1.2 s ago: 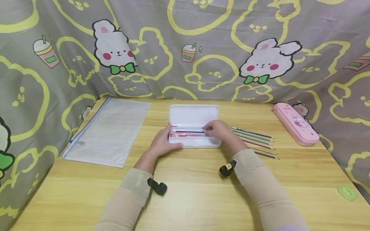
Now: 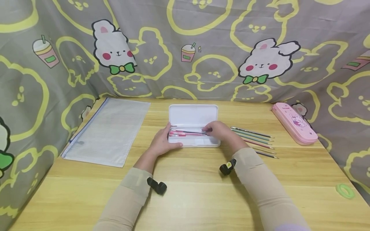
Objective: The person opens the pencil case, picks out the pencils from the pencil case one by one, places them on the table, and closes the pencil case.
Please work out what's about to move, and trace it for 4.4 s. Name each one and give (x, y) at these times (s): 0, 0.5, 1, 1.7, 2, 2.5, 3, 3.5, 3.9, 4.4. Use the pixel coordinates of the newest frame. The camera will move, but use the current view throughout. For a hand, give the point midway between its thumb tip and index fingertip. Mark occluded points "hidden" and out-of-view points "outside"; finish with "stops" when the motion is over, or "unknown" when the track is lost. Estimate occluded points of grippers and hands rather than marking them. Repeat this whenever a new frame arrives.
dark blue pencil: (192, 132) (193, 132) (197, 127) (231, 135) (246, 142) (250, 152) stops
right hand: (206, 132) (205, 133) (212, 130) (246, 140) (260, 148) (268, 159) (269, 161) (268, 161) (265, 151) (243, 131)

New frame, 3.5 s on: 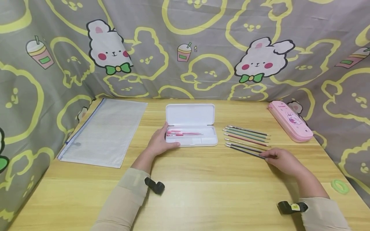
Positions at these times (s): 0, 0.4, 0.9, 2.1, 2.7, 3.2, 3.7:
left hand: (173, 133) (173, 133) (173, 133) (172, 133) (171, 131) (170, 119) (168, 127)
right hand: (264, 159) (262, 150) (240, 130) (214, 105) (217, 115) (217, 125) (217, 134)

